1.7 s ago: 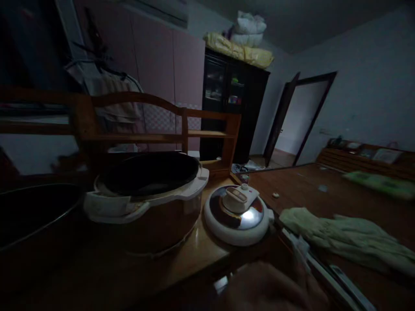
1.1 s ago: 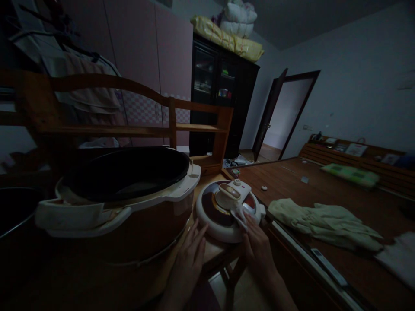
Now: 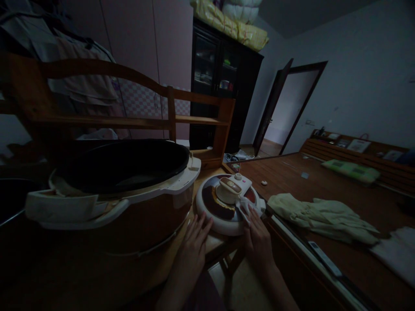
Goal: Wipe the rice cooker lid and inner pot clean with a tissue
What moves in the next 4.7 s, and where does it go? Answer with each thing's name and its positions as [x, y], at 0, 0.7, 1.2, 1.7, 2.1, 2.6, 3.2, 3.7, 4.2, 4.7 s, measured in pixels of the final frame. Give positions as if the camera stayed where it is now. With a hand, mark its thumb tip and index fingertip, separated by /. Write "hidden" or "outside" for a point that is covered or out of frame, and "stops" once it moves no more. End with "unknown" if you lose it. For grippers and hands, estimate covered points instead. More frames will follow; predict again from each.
white tissue: [245, 207] [245, 220] [225, 224] [222, 237] [258, 217] [255, 177] [246, 177] [251, 183] [256, 187] [260, 196]
left hand: [199, 240]/[214, 218] [200, 240]/[212, 217] [202, 238]/[206, 213] [201, 240]/[204, 214] [201, 240]/[204, 213] [201, 240]/[209, 215] [200, 242]/[213, 218] [201, 242]/[213, 218] unknown
right hand: [246, 226]/[241, 209] [243, 242]/[241, 224] [230, 252]/[223, 231] [234, 258]/[222, 238] [265, 239]/[259, 223] [259, 180]/[253, 182] [253, 181]/[250, 188] [258, 188]/[254, 196] [260, 191]/[258, 200] [266, 207]/[258, 201]

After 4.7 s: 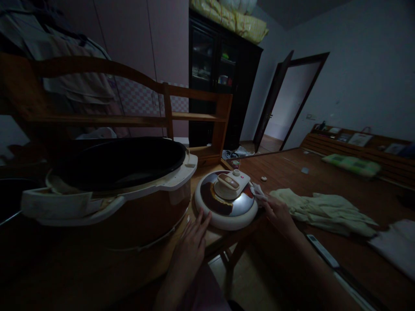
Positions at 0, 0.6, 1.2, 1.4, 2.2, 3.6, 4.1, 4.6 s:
white tissue: [257, 192] [260, 205] [255, 221] [252, 226] [217, 219] [278, 214] [302, 215] [235, 176]
right hand: [263, 202]/[256, 196] [256, 219]/[259, 205] [249, 237]/[250, 222] [244, 242]/[246, 226] [224, 246]/[219, 226] [285, 232]/[280, 219] [309, 216]/[307, 215] [242, 181]/[238, 186]

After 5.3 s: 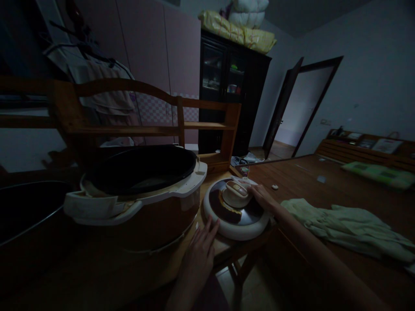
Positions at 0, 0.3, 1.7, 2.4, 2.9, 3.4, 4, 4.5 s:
white tissue: [248, 185] [249, 185] [227, 203] [220, 194] [231, 198] [270, 185] [239, 186] hidden

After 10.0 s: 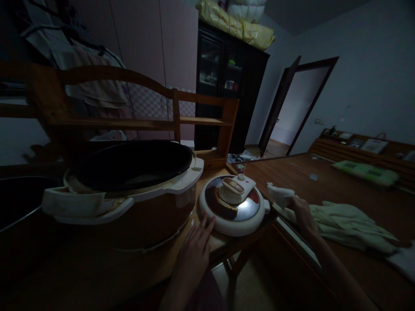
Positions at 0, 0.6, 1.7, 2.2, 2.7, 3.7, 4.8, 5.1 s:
white tissue: [280, 195] [266, 205] [267, 205] [269, 209] hidden [264, 200] [266, 224] [265, 230]
right hand: [287, 198]/[286, 206] [273, 217]/[264, 213] [273, 216]/[267, 214] [277, 221]/[274, 227] unknown

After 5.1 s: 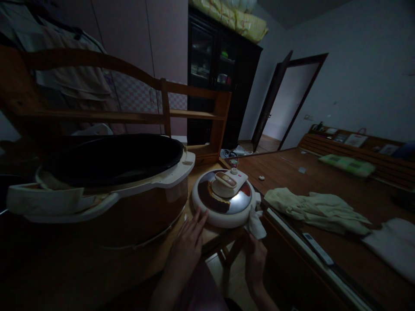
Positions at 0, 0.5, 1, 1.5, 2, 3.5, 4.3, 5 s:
white tissue: [255, 220] [265, 212] [255, 227] [208, 214] [237, 217] hidden [252, 205] [243, 194]
right hand: [253, 238]/[244, 237] [265, 226]/[258, 226] [251, 241]/[243, 237] [219, 237]/[204, 218] [247, 241]/[233, 225] unknown

